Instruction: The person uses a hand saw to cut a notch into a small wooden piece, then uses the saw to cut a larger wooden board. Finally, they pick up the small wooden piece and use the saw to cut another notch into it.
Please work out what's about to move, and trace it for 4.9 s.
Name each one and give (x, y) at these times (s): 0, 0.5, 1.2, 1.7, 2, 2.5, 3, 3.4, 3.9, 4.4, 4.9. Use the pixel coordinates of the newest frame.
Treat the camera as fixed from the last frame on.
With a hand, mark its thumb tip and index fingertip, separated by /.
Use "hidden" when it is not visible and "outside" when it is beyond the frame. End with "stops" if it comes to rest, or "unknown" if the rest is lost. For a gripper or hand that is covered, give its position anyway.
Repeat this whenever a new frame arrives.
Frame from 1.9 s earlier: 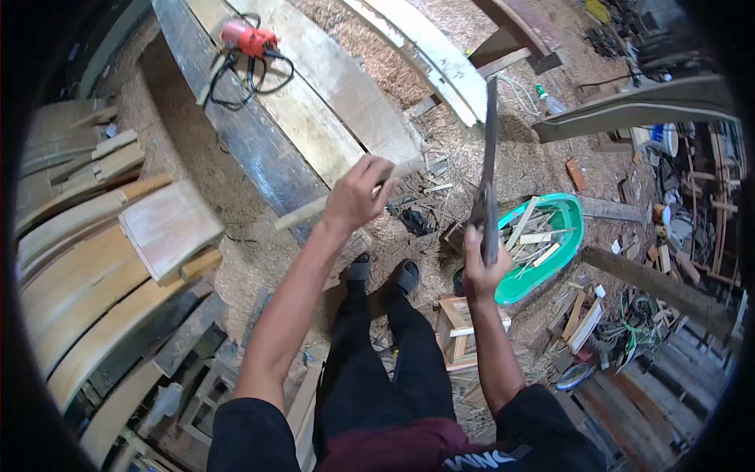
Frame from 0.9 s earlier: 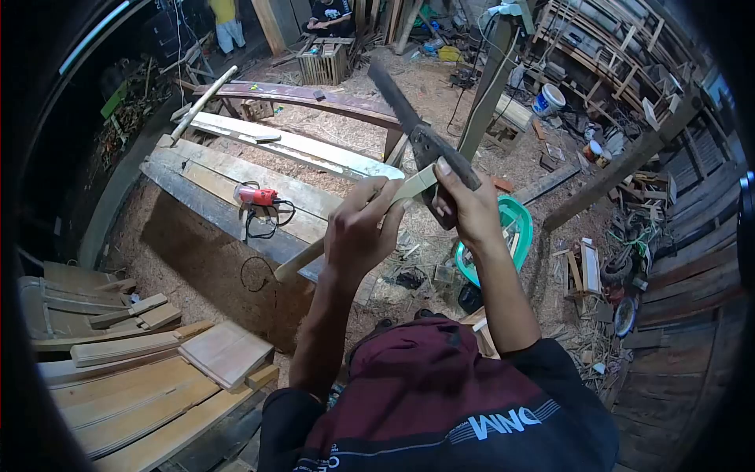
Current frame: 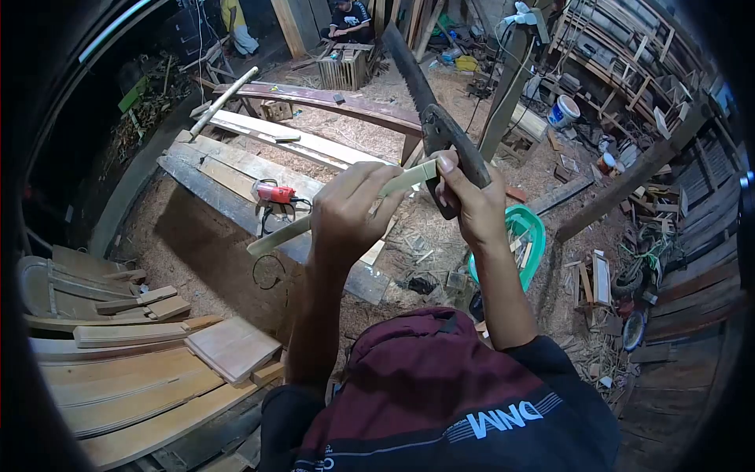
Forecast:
hand saw with dark wooden handle: (434, 118) (432, 119) (410, 234) (401, 235) (399, 238) stops
thin pale wooden strip: (344, 209) (356, 184) (368, 239) (364, 238) stops
left hand: (397, 188)/(395, 172) (391, 173)/(391, 164) (384, 230)/(384, 225) (377, 230)/(379, 224) (377, 231)/(379, 225) (376, 232)/(379, 226) (377, 232)/(379, 226) (376, 233)/(377, 226) (376, 233)/(377, 226) (377, 230)/(376, 225) (365, 218)/(350, 215)
right hand: (444, 160)/(433, 158) (430, 157)/(429, 156) (421, 248)/(421, 257) (413, 247)/(415, 255) (411, 251)/(413, 259) stops

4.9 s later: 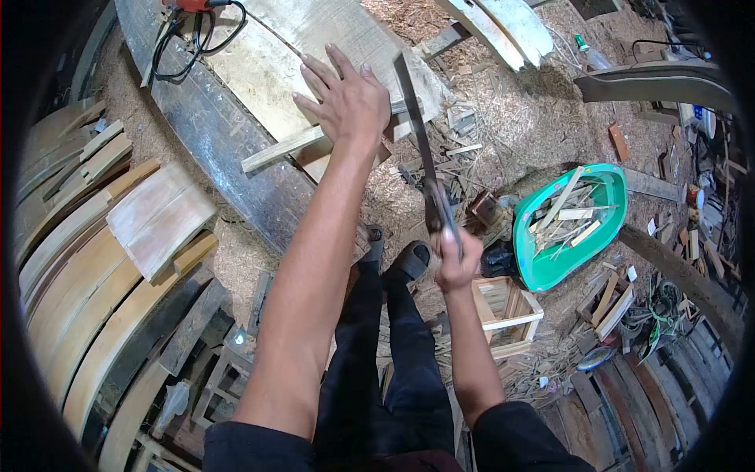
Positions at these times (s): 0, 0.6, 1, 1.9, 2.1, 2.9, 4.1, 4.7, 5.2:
hand saw with dark wooden handle: (429, 172) (431, 183) (424, 152) (429, 184) (425, 160) (434, 187) (428, 181) (426, 168) (487, 167)
right hand: (445, 231)/(440, 246) (445, 238)/(441, 258) (438, 212)/(435, 232) (442, 248)/(435, 261) (436, 223)/(433, 236) (447, 243)/(443, 260) (430, 246)/(437, 256) (429, 227)/(432, 245) (472, 232)/(463, 242)

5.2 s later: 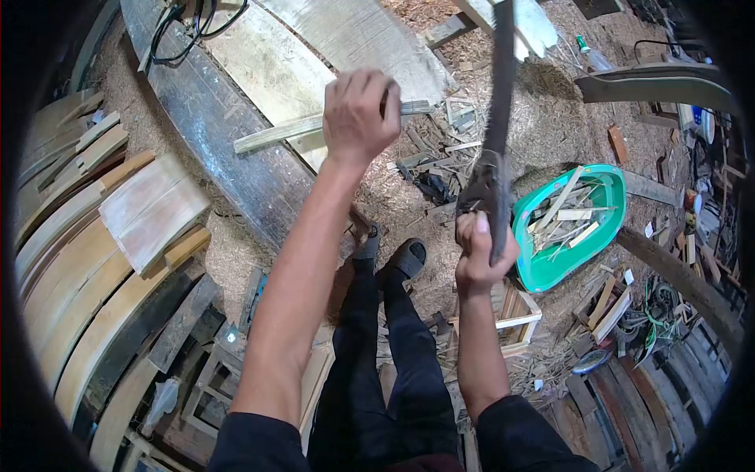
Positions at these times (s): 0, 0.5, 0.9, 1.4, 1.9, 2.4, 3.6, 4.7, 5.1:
hand saw with dark wooden handle: (493, 153) (464, 177) (458, 173) (424, 177) (422, 168) (422, 133) (417, 190) (421, 186) (417, 155)
thin pale wooden strip: (333, 120) (327, 103) (327, 100) (325, 109) (326, 104) (325, 98) (326, 107) stops
left hand: (393, 93)/(387, 86) (386, 100)/(394, 91) (388, 97)/(393, 87) (385, 111)/(391, 101) (374, 53)/(341, 27) (372, 49)/(343, 21) (366, 41)/(328, 24) stops
right hand: (477, 221)/(466, 232) (452, 245)/(450, 260) (443, 239)/(444, 258) (418, 240)/(424, 258) (422, 230)/(425, 249) (422, 198)/(427, 217) (408, 245)/(407, 256) (414, 241)/(414, 256) (416, 220)/(416, 234)

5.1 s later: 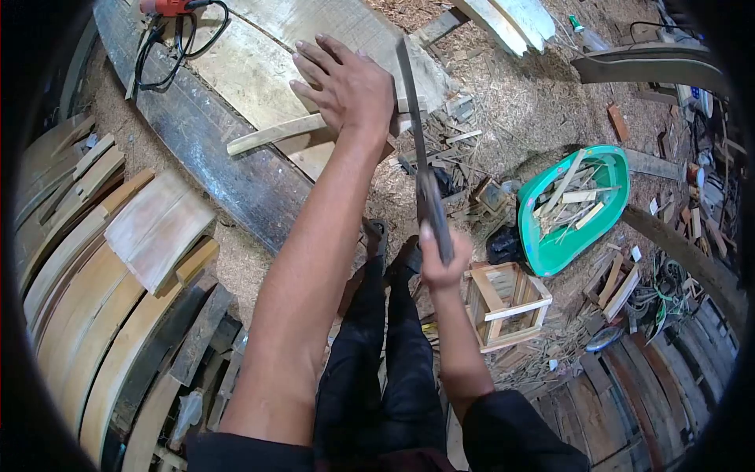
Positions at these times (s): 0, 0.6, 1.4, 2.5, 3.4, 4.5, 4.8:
hand saw with dark wooden handle: (421, 163) (428, 199) (420, 149) (425, 201) (423, 155) (439, 118) (445, 109)
thin pale wooden strip: (326, 120) (325, 121) (326, 120) (326, 119) (326, 117) (344, 70) (342, 73)
left hand: (360, 53)/(317, 36) (362, 55)/(318, 37) (360, 57)/(317, 39) (363, 56)/(318, 37) (363, 50)/(318, 33) (378, 13)/outside (380, 14)/outside
right hand: (425, 229)/(426, 241) (425, 258)/(426, 268) (421, 232)/(425, 250) (419, 262)/(418, 270) (428, 214)/(431, 230) (442, 179)/(447, 203) (455, 173)/(455, 196)

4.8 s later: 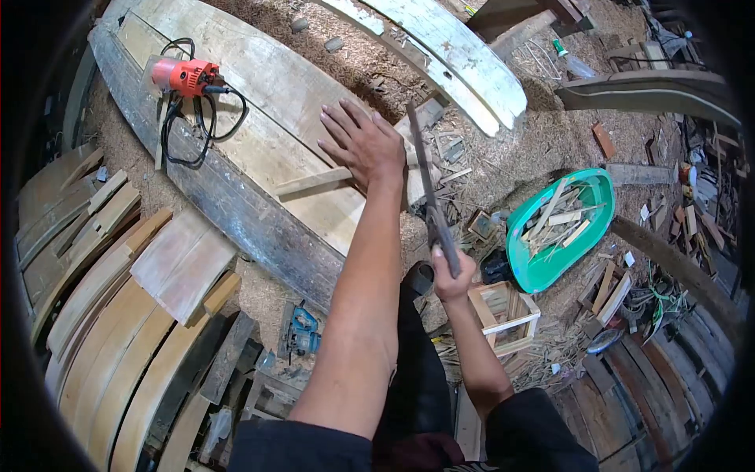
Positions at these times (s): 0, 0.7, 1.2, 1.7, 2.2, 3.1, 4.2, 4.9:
hand saw with dark wooden handle: (429, 198) (572, 272) hidden hidden hidden hidden hidden hidden
thin pale wooden strip: (352, 172) (369, 271) hidden hidden hidden hidden hidden hidden
left hand: (377, 116)/(341, 101) (447, 264)/(458, 254) unknown
right hand: (437, 248)/(437, 263) (526, 308)/(519, 302) unknown

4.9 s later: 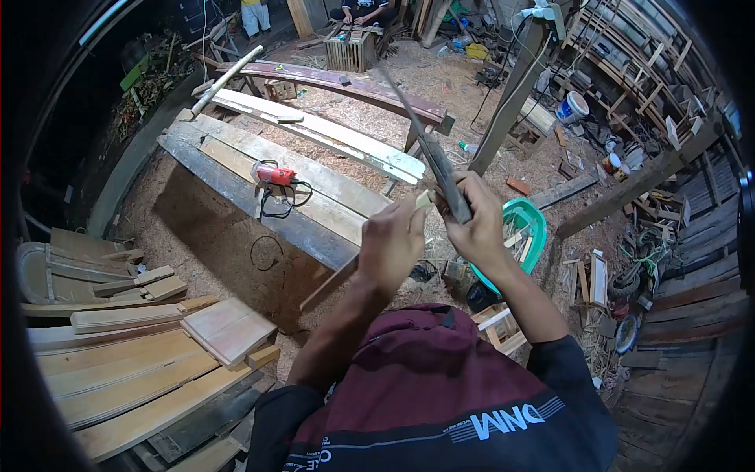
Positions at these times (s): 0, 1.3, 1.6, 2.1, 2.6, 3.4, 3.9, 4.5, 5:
hand saw with dark wooden handle: (425, 139) (426, 133) (422, 143) (463, 122) (455, 148) (604, 300) (642, 345) (607, 240) (468, 151)
thin pale wooden strip: (367, 253) (396, 209) (397, 227) (405, 210) (421, 230) (554, 254) (570, 313) (538, 281) (411, 196)
left hand: (420, 214)/(413, 199) (431, 199)/(428, 193) (432, 204)/(435, 198) (426, 188)/(429, 194) (440, 194)/(450, 213) (529, 194)/(535, 190) (516, 273)/(512, 256) (521, 291)/(532, 269) (414, 205)/(415, 180)
right hand: (435, 206)/(441, 193) (444, 189)/(448, 179) (450, 197)/(459, 188) (458, 163)/(475, 154) (467, 178)/(469, 176) (576, 315)/(581, 312) (612, 352)/(617, 356) (572, 280)/(584, 275) (470, 183)/(465, 188)

